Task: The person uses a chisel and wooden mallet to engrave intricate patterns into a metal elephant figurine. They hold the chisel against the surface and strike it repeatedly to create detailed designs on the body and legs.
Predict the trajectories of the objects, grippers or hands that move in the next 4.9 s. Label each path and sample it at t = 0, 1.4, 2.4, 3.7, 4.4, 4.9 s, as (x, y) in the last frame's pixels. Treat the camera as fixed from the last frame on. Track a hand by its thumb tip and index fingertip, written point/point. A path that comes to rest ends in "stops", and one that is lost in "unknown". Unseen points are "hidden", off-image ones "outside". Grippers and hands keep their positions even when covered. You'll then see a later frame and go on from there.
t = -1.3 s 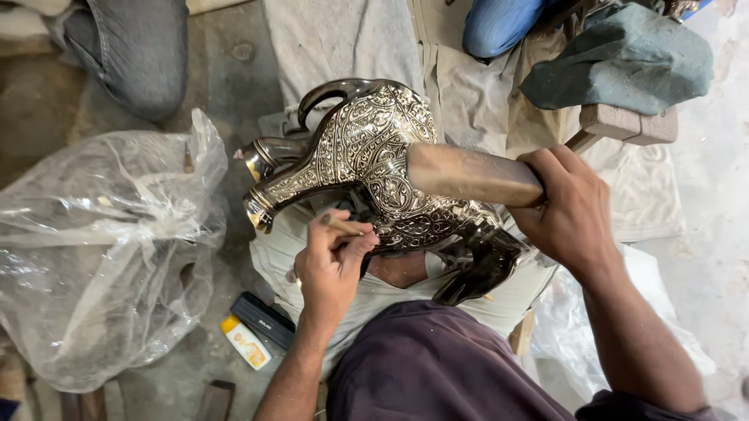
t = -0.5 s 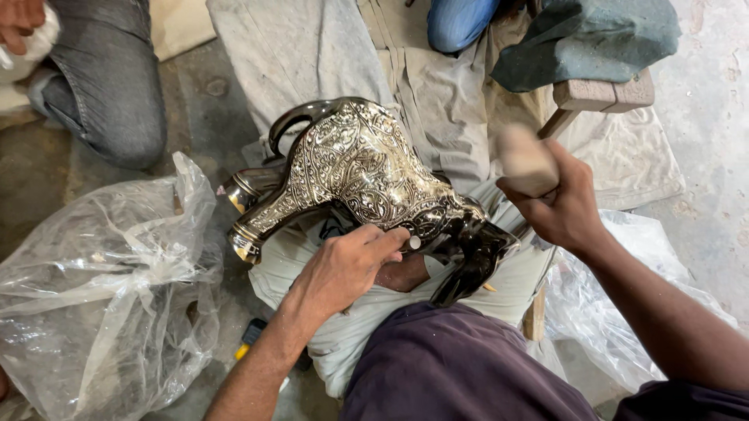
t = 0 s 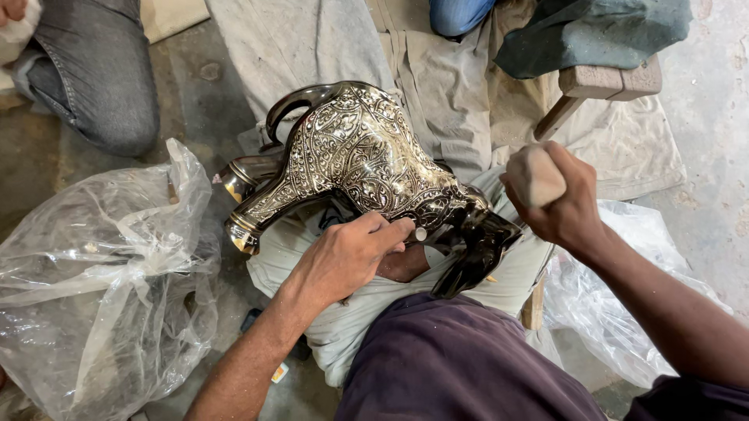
long wooden mallet stick: (541, 180) (518, 204) (533, 178) (517, 184) (530, 198) (542, 222)
small engraving chisel: (415, 235) hidden (380, 216) (403, 208) (409, 208) (290, 260)
engraved metal elephant figurine: (377, 175) (377, 175) (377, 175) (377, 175) (377, 175) (387, 189)
left hand: (388, 243)/(410, 223) (384, 244)/(412, 228) (390, 229)/(383, 197) (402, 228)/(403, 197) (402, 227)/(408, 195) (304, 263)/(295, 254)
right hand: (498, 193)/(517, 161) (505, 190)/(520, 169) (537, 188)/(503, 149) (525, 197)/(521, 158) (529, 220)/(538, 174) (522, 265)/(524, 215)

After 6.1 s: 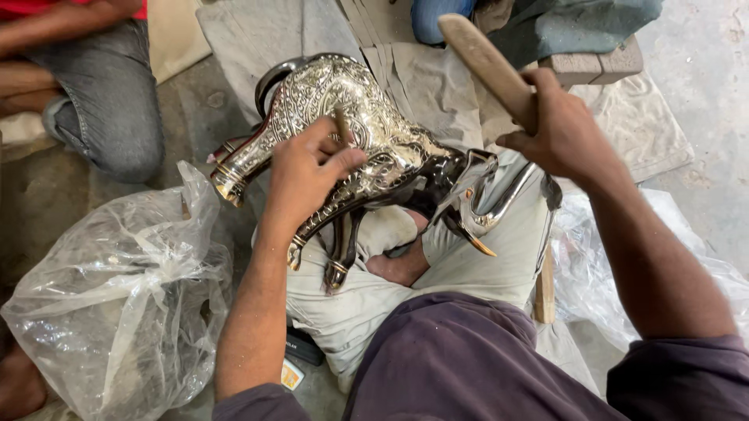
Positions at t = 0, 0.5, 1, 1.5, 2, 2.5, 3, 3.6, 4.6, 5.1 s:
long wooden mallet stick: (506, 84) (496, 105) (523, 104) (482, 98) (483, 96) (462, 76) (487, 101) (479, 99) (477, 94) (495, 114)
small engraving chisel: (345, 132) (375, 139) (383, 137) (354, 135) (355, 140) (359, 139) (363, 140) (361, 147) (362, 149) (365, 153)
left hand: (359, 152)/(347, 140) (377, 159)/(376, 132) (379, 152)/(379, 126) (365, 156)/(356, 128) (369, 156)/(354, 138) (372, 156)/(359, 133) (375, 158)/(365, 133) (376, 165)/(363, 135) (377, 166)/(362, 141) (378, 167)/(366, 140)
right hand: (493, 140)/(519, 77) (504, 119)/(493, 84) (522, 113)/(512, 93) (491, 101)/(480, 86) (479, 98)/(473, 77) (479, 105)/(473, 81) (484, 112)/(475, 89) (491, 116)/(483, 85) (482, 109)/(476, 82) (490, 116)/(483, 95)

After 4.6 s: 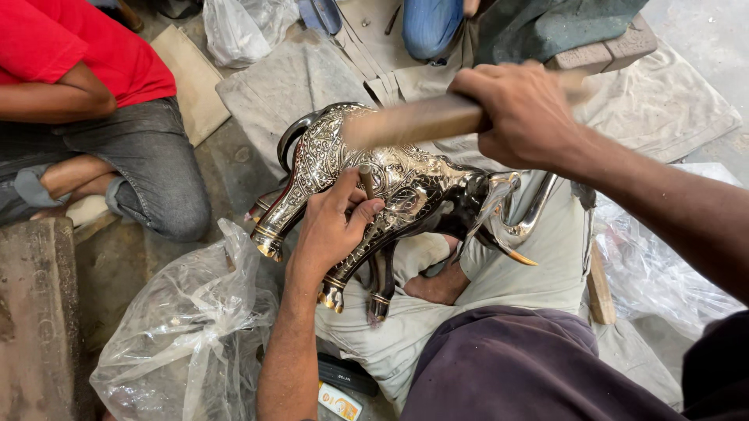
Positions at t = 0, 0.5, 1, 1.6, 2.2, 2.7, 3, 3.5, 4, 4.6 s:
long wooden mallet stick: (468, 112) (491, 127) (463, 119) (518, 132) (478, 128) (364, 102) (322, 91) (306, 92) (308, 91) (264, 133)
small engraving chisel: (367, 186) (371, 189) (376, 190) (365, 193) (322, 214) (323, 214) (325, 214) (326, 212) stops
left hand: (384, 199)/(366, 178) (385, 200)/(370, 177) (387, 204)/(373, 172) (379, 205)/(363, 186) (337, 213)/(316, 203) (335, 206)/(324, 212) (335, 206)/(324, 212) (339, 205)/(327, 213) stops
right hand: (476, 126)/(465, 102) (487, 130)/(474, 112) (494, 145)/(480, 123) (511, 139)/(496, 122) (518, 157)/(484, 106) (326, 136)/(309, 111) (294, 151)/(283, 121) (282, 141)/(283, 123) (293, 132)/(288, 120) (279, 130)/(260, 118)

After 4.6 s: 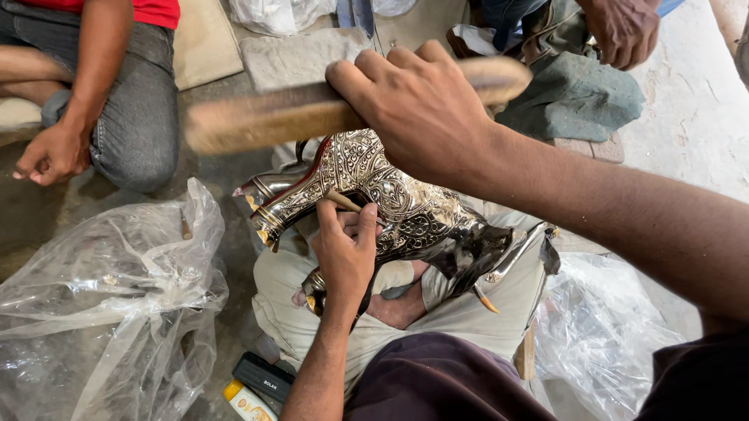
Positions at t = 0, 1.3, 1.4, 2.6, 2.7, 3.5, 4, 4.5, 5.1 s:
long wooden mallet stick: (357, 105) (399, 95) (344, 126) (354, 111) (405, 97) (386, 106) (453, 107) (567, 222) (493, 250)
small engraving chisel: (356, 208) (343, 212) (343, 214) (347, 214) (349, 216) (348, 212) (345, 228) (350, 207) (407, 222)
left hand: (374, 205)/(352, 205) (361, 209)/(341, 212) (362, 209)/(343, 213) (365, 209)/(345, 214) (364, 210)/(343, 208) (367, 211)/(348, 214) (359, 221)/(352, 216) (372, 220)/(356, 203) (408, 242)/(410, 210)
right hand: (373, 110)/(362, 89) (351, 140)/(350, 119) (352, 131)/(348, 112) (351, 113)/(346, 97) (359, 122)/(360, 104) (358, 122)/(359, 102) (398, 163)/(398, 136) (540, 271)/(554, 257) (496, 326)/(525, 262)

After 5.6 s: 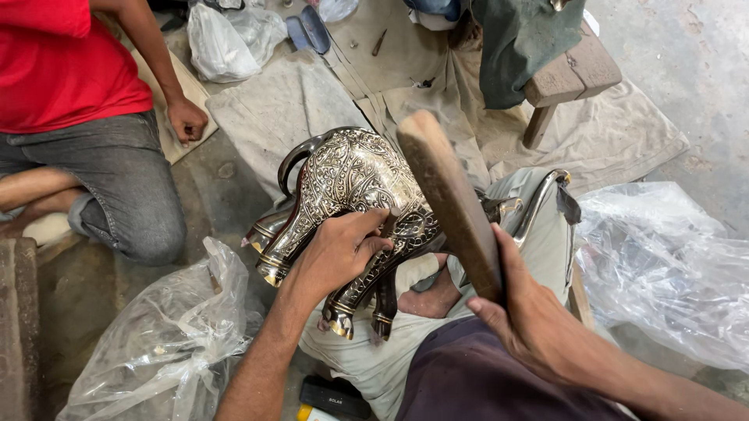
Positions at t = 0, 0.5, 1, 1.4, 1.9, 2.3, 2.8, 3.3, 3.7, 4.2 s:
long wooden mallet stick: (460, 219) (452, 246) (458, 236) (457, 249) (474, 237) (491, 229) (462, 243) (483, 235) (475, 228) (466, 238)
right hand: (480, 300)/(494, 223) (479, 303)/(489, 226) (487, 304)/(501, 222) (495, 307)/(504, 227) (494, 312)/(501, 232) (515, 301)/(527, 235) (499, 301)/(497, 229) (508, 297)/(520, 237) (499, 294)/(513, 224) (498, 300)/(507, 228)

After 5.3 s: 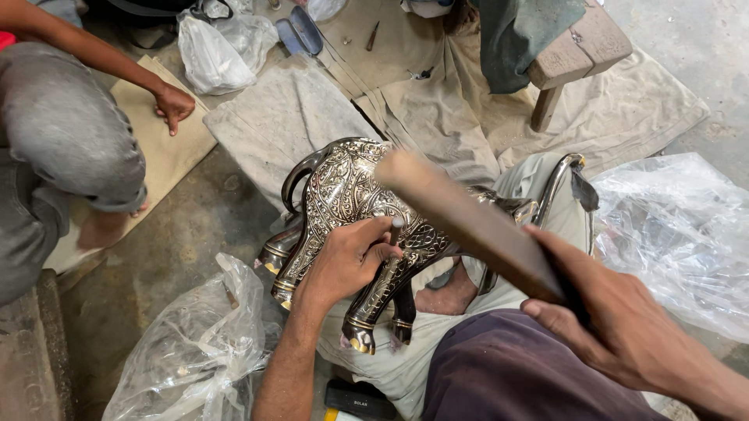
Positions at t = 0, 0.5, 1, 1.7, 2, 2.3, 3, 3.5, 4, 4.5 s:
long wooden mallet stick: (497, 243) (543, 163) (482, 167) (459, 146) (461, 162) (455, 150) (478, 165) (459, 156) (437, 163) (306, 227)
small engraving chisel: (394, 234) (375, 228) (373, 229) (377, 234) (379, 239) (379, 235) (379, 239) (378, 240) (326, 267) (337, 270)
left hand: (396, 246)/(395, 225) (392, 243)/(384, 222) (390, 244)/(380, 227) (392, 250)/(378, 231) (392, 250)/(379, 226) (393, 249)/(381, 227) (392, 248)/(378, 234) (395, 254)/(379, 236) (348, 260)/(335, 257) (354, 262)/(342, 265)
right hand: (525, 304)/(528, 221) (552, 247)/(575, 186) (527, 179)/(507, 147) (492, 156)/(471, 127) (484, 161)/(470, 143) (478, 170)/(466, 148) (496, 160)/(483, 151) (475, 165)/(474, 143) (471, 179)/(424, 133) (335, 205)/(303, 189)

